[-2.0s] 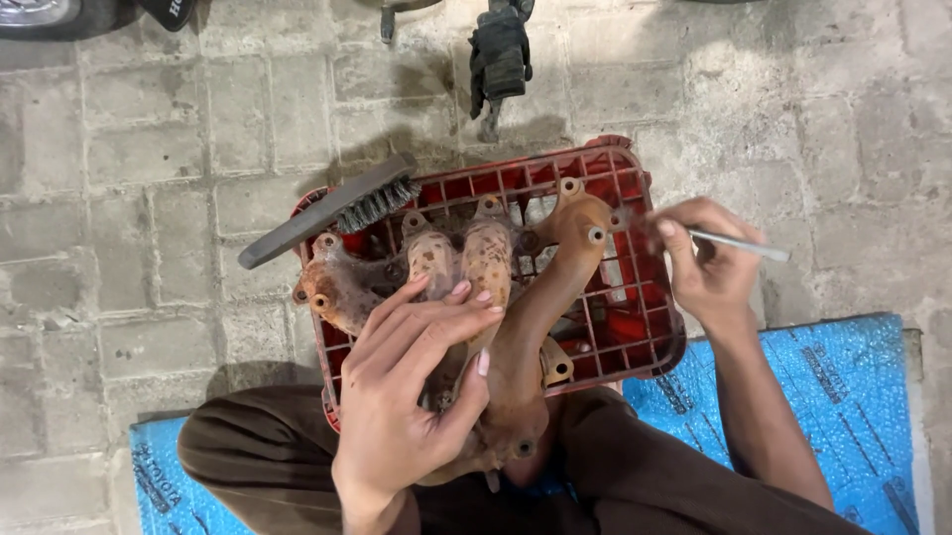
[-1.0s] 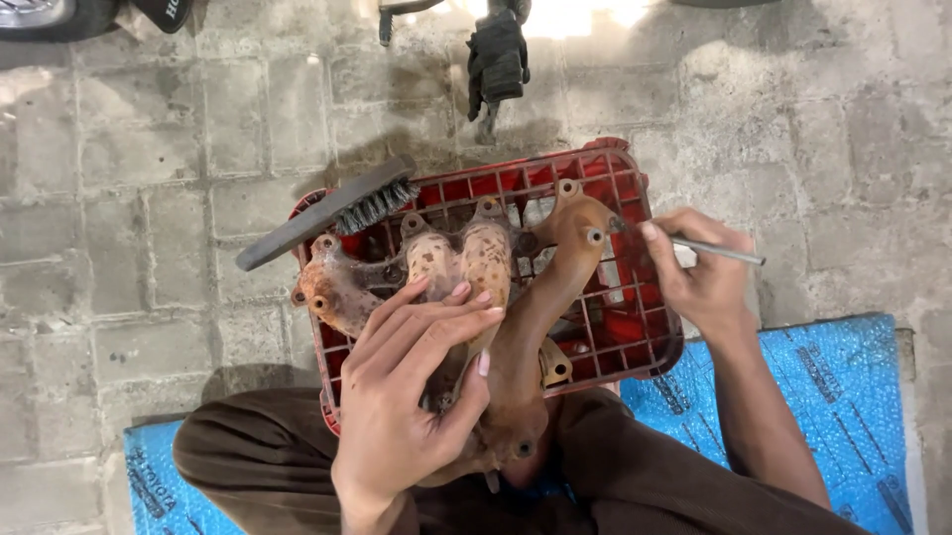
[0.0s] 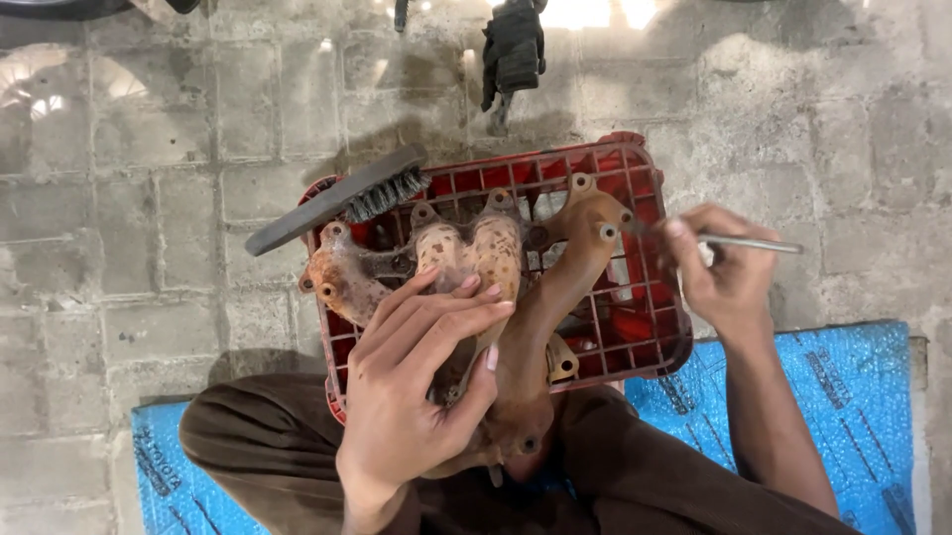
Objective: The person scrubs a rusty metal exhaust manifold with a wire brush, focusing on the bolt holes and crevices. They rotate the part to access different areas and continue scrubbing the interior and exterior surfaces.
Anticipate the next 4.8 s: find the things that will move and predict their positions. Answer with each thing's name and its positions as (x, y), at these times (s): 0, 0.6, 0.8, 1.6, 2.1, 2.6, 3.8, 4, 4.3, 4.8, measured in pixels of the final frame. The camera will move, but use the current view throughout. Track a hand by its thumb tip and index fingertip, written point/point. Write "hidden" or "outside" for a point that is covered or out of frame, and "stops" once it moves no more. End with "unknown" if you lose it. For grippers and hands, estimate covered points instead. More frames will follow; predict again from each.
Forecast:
small metal-handled wire brush: (714, 239) (697, 250) (709, 239) (703, 246) (771, 241) (600, 183) (545, 193) (556, 172) (567, 160) (551, 211)
rusty exhaust manifold: (488, 305) (486, 305) (484, 307) (482, 310) (477, 317) (463, 343) (459, 333) stops
left hand: (486, 346)/(506, 310) (486, 346)/(506, 310) (484, 348)/(505, 312) (485, 348)/(505, 315) (485, 350)/(500, 321) (482, 366)/(470, 292) stops
right hand: (674, 220)/(663, 241) (655, 232)/(645, 230) (669, 221)/(660, 227) (656, 229)/(654, 236) (716, 225)/(715, 223) (574, 210)/(599, 231) (530, 221)/(561, 229) (541, 187)/(565, 197) (549, 178)/(568, 189) (537, 235)/(547, 243)

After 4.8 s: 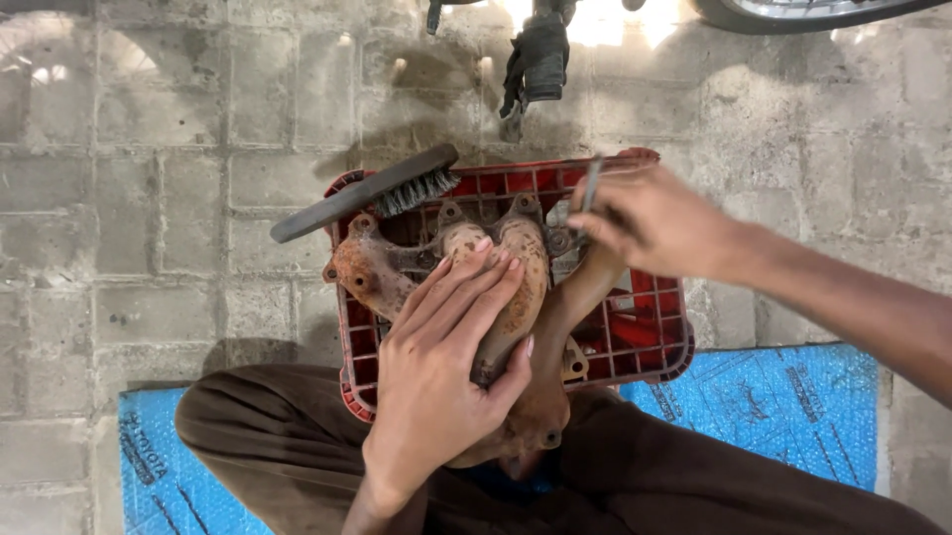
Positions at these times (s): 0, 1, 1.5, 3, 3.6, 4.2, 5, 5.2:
small metal-handled wire brush: (586, 201) (637, 181) (724, 259) (712, 262) (726, 237) (705, 213) (700, 227) (693, 212)
rusty exhaust manifold: (510, 308) (511, 314) (521, 299) stops
right hand: (571, 222)/(578, 231) (619, 191)/(606, 194) (722, 233)/(703, 242) (695, 225)/(677, 247) (709, 201)/(693, 222) (663, 181)/(658, 217) (662, 186)/(665, 234) (662, 181)/(648, 208)

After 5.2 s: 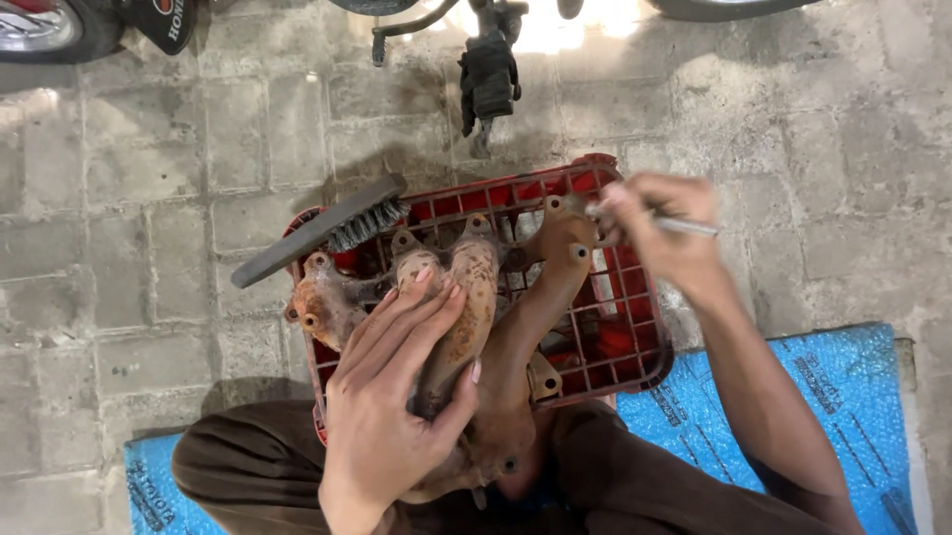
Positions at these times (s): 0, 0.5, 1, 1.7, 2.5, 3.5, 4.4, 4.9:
small metal-handled wire brush: (644, 217) (647, 221) (665, 227) (667, 252) (677, 257) (668, 259) (655, 260) (653, 252)
right hand: (609, 190)/(602, 217) (634, 199)/(619, 221) (671, 185)/(633, 218) (670, 210)/(639, 245) (677, 216)/(642, 244) (654, 216)/(635, 247) (628, 224)/(624, 256) (630, 222)/(620, 245)

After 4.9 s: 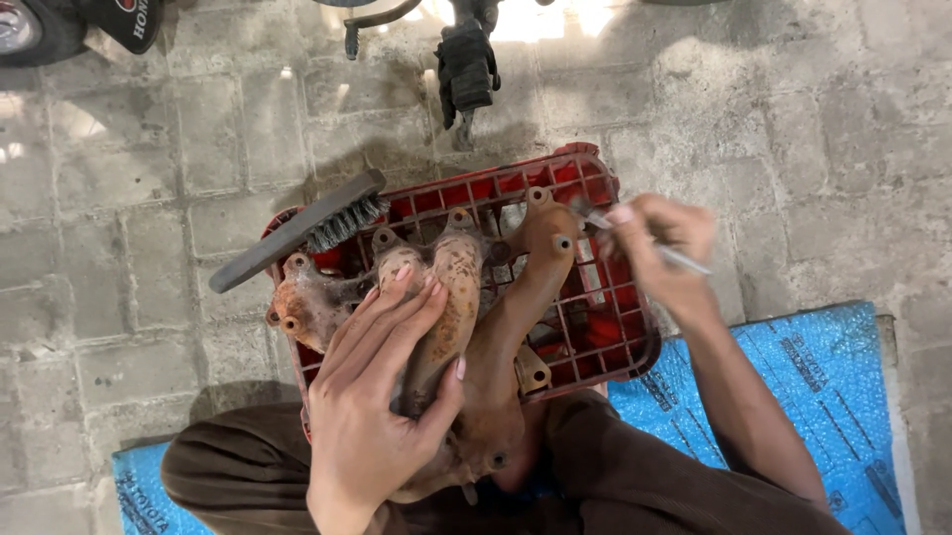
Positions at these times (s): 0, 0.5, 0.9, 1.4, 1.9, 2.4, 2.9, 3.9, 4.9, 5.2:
small metal-handled wire brush: (640, 239) (639, 239) (644, 252) (636, 253) (637, 252) (636, 249) (639, 249) (654, 239) (657, 258) (662, 256)
right hand: (616, 210)/(607, 233) (620, 212)/(612, 235) (623, 214)/(617, 247) (612, 222)/(620, 255) (612, 213)/(635, 262) (615, 216)/(617, 248) (617, 217)/(612, 243) (648, 207)/(628, 219) (644, 213)/(622, 245) (652, 213)/(628, 241)

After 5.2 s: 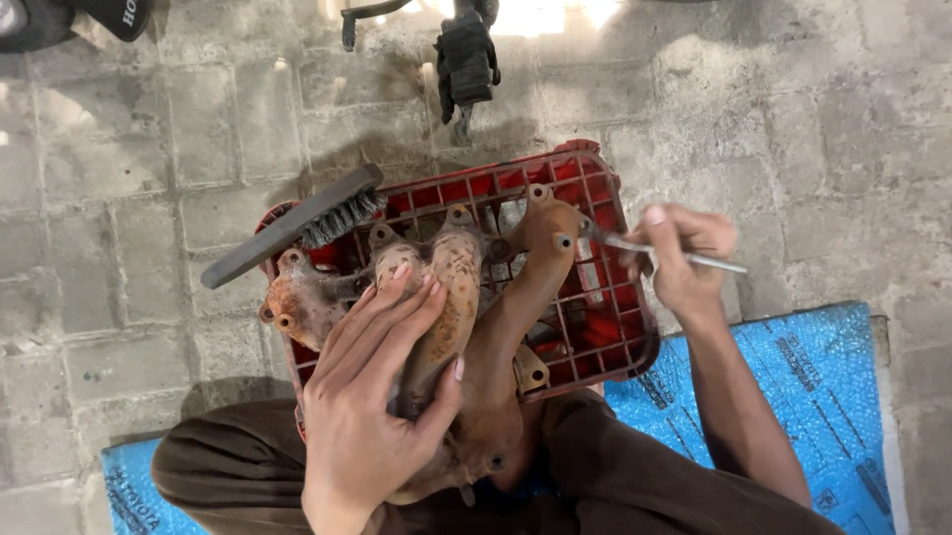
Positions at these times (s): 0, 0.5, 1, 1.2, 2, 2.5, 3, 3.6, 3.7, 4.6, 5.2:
small metal-handled wire brush: (663, 253) (657, 256) (634, 255) (639, 243) (663, 253) (646, 260) (630, 257) (644, 261) (659, 260) (634, 252) (640, 262)
right hand: (654, 209)/(629, 237) (643, 213)/(622, 243) (609, 216)/(629, 259) (622, 212)/(608, 228) (668, 214)/(628, 240) (651, 225)/(617, 249) (625, 228)/(600, 245) (645, 220)/(614, 246) (670, 223)/(626, 239) (629, 219)/(602, 244) (630, 224)/(605, 251)

